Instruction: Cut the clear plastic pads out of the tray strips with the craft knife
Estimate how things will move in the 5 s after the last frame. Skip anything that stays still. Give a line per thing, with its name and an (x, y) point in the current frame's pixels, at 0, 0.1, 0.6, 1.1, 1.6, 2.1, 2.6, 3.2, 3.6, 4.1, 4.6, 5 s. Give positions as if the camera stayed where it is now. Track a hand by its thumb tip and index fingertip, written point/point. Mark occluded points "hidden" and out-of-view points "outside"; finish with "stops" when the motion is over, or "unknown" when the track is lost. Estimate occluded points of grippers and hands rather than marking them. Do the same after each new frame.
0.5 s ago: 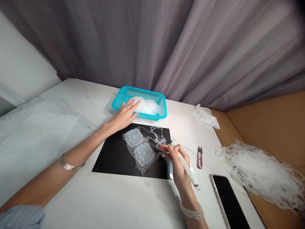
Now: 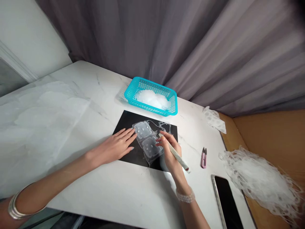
white-handled craft knife: (174, 153) (171, 150) (149, 144) (148, 152) (145, 148) (183, 133) (187, 151) (166, 134) (175, 130) (170, 132) (171, 132) (165, 137)
clear plastic pad: (142, 130) (142, 130) (142, 130) (142, 130) (142, 130) (157, 125) (159, 129) (144, 136) (132, 122) (137, 128) (139, 130) (139, 130)
stringy clear plastic strip frame: (160, 129) (160, 129) (160, 129) (160, 129) (160, 129) (163, 137) (158, 132) (159, 138) (162, 134) stops
left hand: (134, 147)/(140, 136) (133, 147)/(139, 136) (132, 148)/(139, 137) (132, 148)/(136, 135) (131, 148)/(137, 138) (131, 146)/(138, 137) (141, 126)/(145, 131) (149, 134)/(147, 140) (136, 114)/(138, 115) (135, 119)/(142, 117) (136, 119)/(143, 119) (132, 117)/(141, 120)
right hand: (162, 136)/(160, 132) (158, 135)/(158, 130) (137, 134)/(134, 133) (139, 138)/(135, 137) (137, 135)/(134, 132) (170, 127)/(167, 122) (166, 135)/(160, 130) (150, 127)/(159, 130) (166, 123)/(172, 127) (150, 126)/(160, 129) (151, 126)/(162, 129) (147, 128)/(157, 132)

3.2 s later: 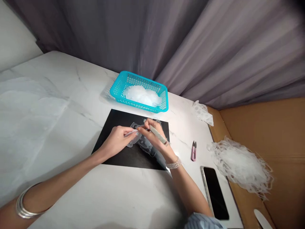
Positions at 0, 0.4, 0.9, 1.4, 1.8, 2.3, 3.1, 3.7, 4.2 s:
white-handled craft knife: (156, 133) (166, 127) (160, 131) (162, 131) (155, 137) (168, 130) (185, 132) (173, 142) (157, 156)
clear plastic pad: (134, 135) (120, 123) (126, 129) (128, 130) (128, 130) (128, 132) hidden hidden hidden
left hand: (139, 134)/(137, 140) (123, 114)/(126, 115) (123, 119)/(130, 117) (123, 120)/(132, 118) (119, 117)/(131, 119) (119, 117)/(132, 118) (126, 96)/(130, 90) (135, 158)/(142, 146) (138, 158)/(143, 145)
right hand: (140, 126)/(149, 130) (157, 121)/(163, 124) (139, 126)/(151, 128) (140, 126)/(152, 128) (136, 129)/(147, 132) (149, 121)/(160, 125) (167, 117)/(172, 126) (162, 130)/(157, 126) (145, 147)/(140, 146)

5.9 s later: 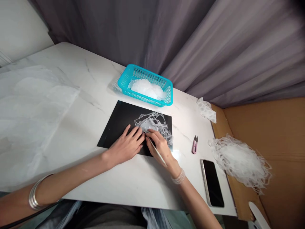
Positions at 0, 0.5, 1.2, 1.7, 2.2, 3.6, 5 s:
white-handled craft knife: (156, 150) (164, 149) (182, 175) (166, 138) (173, 134) (172, 137) (195, 146)
clear plastic pad: (147, 125) (147, 125) (148, 129) (140, 142) (136, 128) (139, 129) (141, 126)
stringy clear plastic strip frame: (155, 123) (155, 123) (155, 123) (160, 122) (158, 127) (162, 125) (162, 125)
left hand: (142, 143)/(144, 134) (140, 146)/(144, 135) (147, 115)/(153, 124) (150, 139)/(153, 121) (144, 120)/(140, 107) (139, 121)/(145, 115) (137, 116)/(147, 116)
right hand: (147, 137)/(143, 134) (153, 132)/(148, 129) (159, 152)/(149, 142) (148, 132)/(159, 135) (165, 125)/(170, 130) (155, 127)/(164, 132) (179, 124)/(184, 134)

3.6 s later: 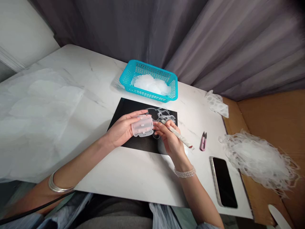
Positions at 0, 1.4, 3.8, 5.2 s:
white-handled craft knife: (177, 134) (202, 143) hidden (215, 132)
clear plastic pad: hidden hidden outside (152, 116)
left hand: (142, 117)/(147, 111) (140, 112)/(150, 112) outside/(1, 113) (136, 110)/(148, 110)
right hand: (158, 123)/(168, 128) (184, 119)/(190, 130) unknown

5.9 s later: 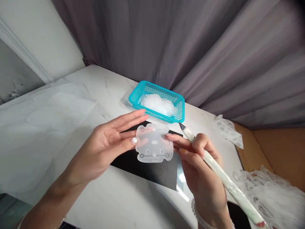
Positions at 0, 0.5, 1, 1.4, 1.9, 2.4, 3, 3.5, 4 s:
white-handled craft knife: (220, 172) (220, 175) (216, 176) (211, 175) (196, 183) (223, 164) (203, 161) (190, 160) (188, 170)
clear plastic pad: (154, 142) (155, 144) (155, 148) (157, 152) (154, 137) (156, 140) (153, 146) (147, 146) (143, 143)
left hand: (140, 136)/(143, 111) (142, 137)/(138, 104) (143, 138)/(141, 113) (149, 141)/(150, 123) (147, 135)/(161, 136) (146, 141)/(160, 133) (137, 136)/(160, 140) (136, 144)/(151, 140) (127, 144)/(134, 140)
right hand: (180, 146)/(197, 158) (176, 142)/(194, 151) (172, 144)/(194, 153) (170, 141)/(193, 152) (165, 147)/(186, 166) (187, 132)/(199, 144) (166, 141)/(185, 148) (158, 141)/(177, 146) (155, 143)/(176, 154)

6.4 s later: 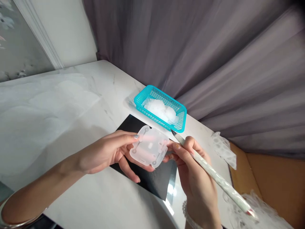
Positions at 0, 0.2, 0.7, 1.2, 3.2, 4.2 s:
white-handled craft knife: (212, 173) (210, 172) (208, 175) (208, 173) (170, 141) (98, 144)
clear plastic pad: (150, 147) (150, 147) (153, 144) (146, 141) hidden hidden
translucent plastic tray sheet: (50, 122) (50, 122) (50, 122) (50, 122) (50, 122) (45, 168)
left hand: (141, 138)/(156, 149) (140, 137)/(157, 151) (140, 133)/(156, 147) (138, 129)/(151, 133) (82, 141)/(90, 134) (56, 187)/(80, 176)
right hand: (173, 143)/(187, 158) (172, 142)/(186, 157) (168, 143)/(186, 157) (177, 140)/(189, 152) (153, 125)/(162, 136) (76, 133)/(97, 134)

